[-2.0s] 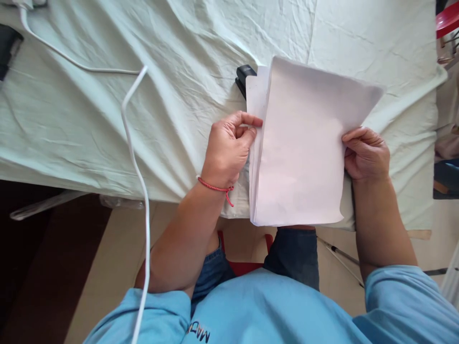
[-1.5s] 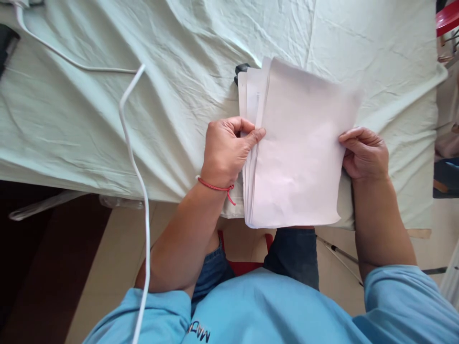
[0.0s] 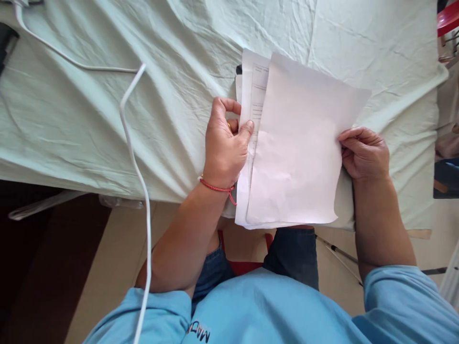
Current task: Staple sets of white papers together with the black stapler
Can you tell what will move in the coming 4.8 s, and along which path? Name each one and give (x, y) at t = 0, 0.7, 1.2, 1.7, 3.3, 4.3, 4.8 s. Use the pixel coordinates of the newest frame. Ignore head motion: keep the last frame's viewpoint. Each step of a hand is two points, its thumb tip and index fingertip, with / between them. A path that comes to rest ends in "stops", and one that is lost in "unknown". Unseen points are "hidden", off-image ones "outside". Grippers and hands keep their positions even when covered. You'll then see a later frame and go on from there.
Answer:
stack of white papers: (298, 143) (302, 153) (299, 151) (259, 92) (286, 165) (312, 141) (325, 77)
left hand: (259, 114)/(243, 113) (264, 125)/(264, 128) unknown
right hand: (337, 141)/(344, 136) (337, 140)/(344, 136) (336, 140)/(344, 135) (414, 129)/(351, 122) (358, 149)/(351, 142) (366, 146)/(366, 127) (368, 132)/(365, 132)

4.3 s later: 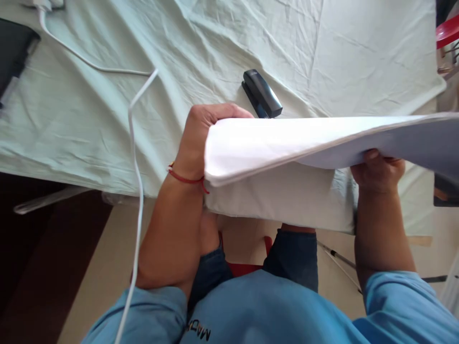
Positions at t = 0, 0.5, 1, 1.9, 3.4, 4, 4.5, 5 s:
stack of white papers: (316, 145) (329, 85) (320, 134) (311, 181) (315, 181) (316, 182) (317, 184) (311, 182)
black stapler: (261, 95) (261, 95) (261, 95) (270, 105) (262, 103) stops
left hand: (260, 124)/(262, 127) (261, 116)/(249, 136) unknown
right hand: (367, 151)/(368, 134) (369, 138)/(367, 138) unknown

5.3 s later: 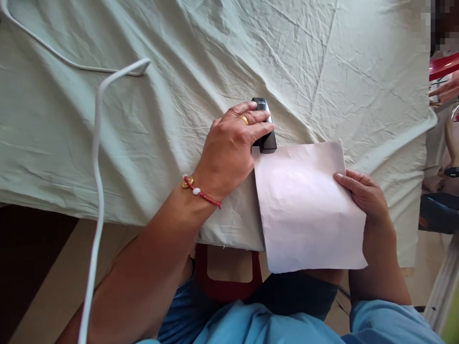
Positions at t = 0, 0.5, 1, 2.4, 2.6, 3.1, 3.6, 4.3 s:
stack of white papers: (309, 207) (305, 210) (340, 200) (302, 179) (305, 174) (305, 173) (306, 173) (300, 172)
black stapler: (264, 125) (263, 128) (248, 116) stops
left hand: (247, 139)/(278, 126) (251, 146)/(276, 138) (258, 134)/(261, 147) (269, 152)/(253, 164) (259, 152)/(253, 154) (257, 153)/(263, 153) (276, 153)/(272, 166) (271, 163)/(254, 170)
right hand: (331, 175)/(331, 174) (329, 175)/(327, 176) (369, 186)/(367, 182) (335, 158)/(339, 156) (338, 157)/(340, 155) (340, 156)/(341, 155) stops

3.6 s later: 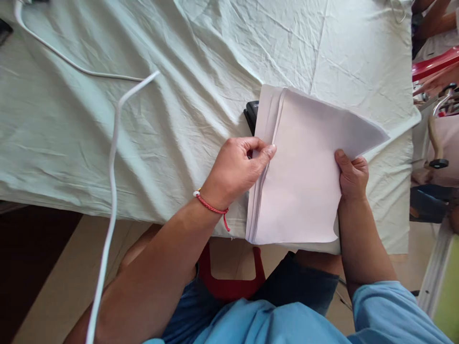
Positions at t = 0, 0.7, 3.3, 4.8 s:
stack of white papers: (304, 166) (299, 166) (296, 159) (295, 170)
left hand: (276, 147)/(273, 161) (272, 158)/(257, 164) (262, 140)/(263, 147) (273, 151)/(277, 146)
right hand: (337, 150)/(336, 149) (336, 150)/(334, 149) (346, 147)/(345, 151) (348, 148)/(347, 160)

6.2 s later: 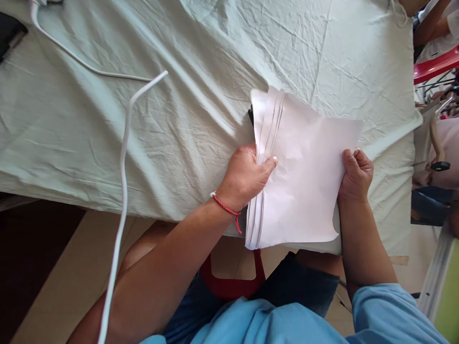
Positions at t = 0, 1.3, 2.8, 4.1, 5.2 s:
stack of white papers: (300, 172) (309, 120) (337, 144) (313, 221) (318, 205)
black stapler: (251, 115) (251, 115) (251, 115) (251, 115) (268, 127)
left hand: (281, 158)/(285, 156) (247, 114)/(245, 111) (250, 153)/(249, 158) (258, 159)/(261, 149) (253, 149)/(283, 145)
right hand: (346, 149)/(348, 165) (325, 158)/(342, 142) (336, 170)/(343, 159) (322, 183)/(329, 180) (332, 172)/(336, 171)

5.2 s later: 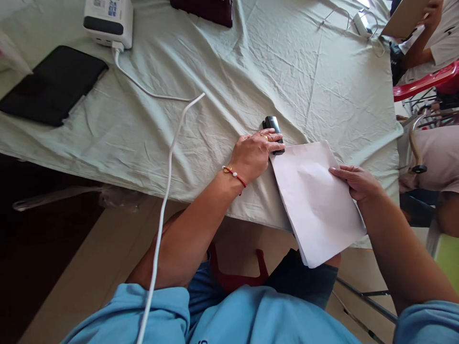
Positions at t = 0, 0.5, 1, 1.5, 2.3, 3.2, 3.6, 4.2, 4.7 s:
stack of white papers: (316, 201) (322, 217) (299, 166) (290, 173) (289, 170) (286, 175) (285, 164) stops
left hand: (262, 152)/(285, 149) (264, 154)/(286, 131) (263, 127)/(265, 154) (265, 145)/(258, 154) (254, 148)/(251, 142) (256, 152)/(254, 157) (256, 148)/(247, 151) (255, 150)/(234, 139) (265, 146)/(256, 145)
right hand: (325, 172)/(329, 172) (337, 193)/(339, 191) (324, 151)/(324, 149) (320, 154)/(322, 154) (322, 152)/(321, 155) (321, 162)/(324, 164) (319, 163)/(325, 169) (318, 162)/(324, 163) (323, 160)/(327, 168)

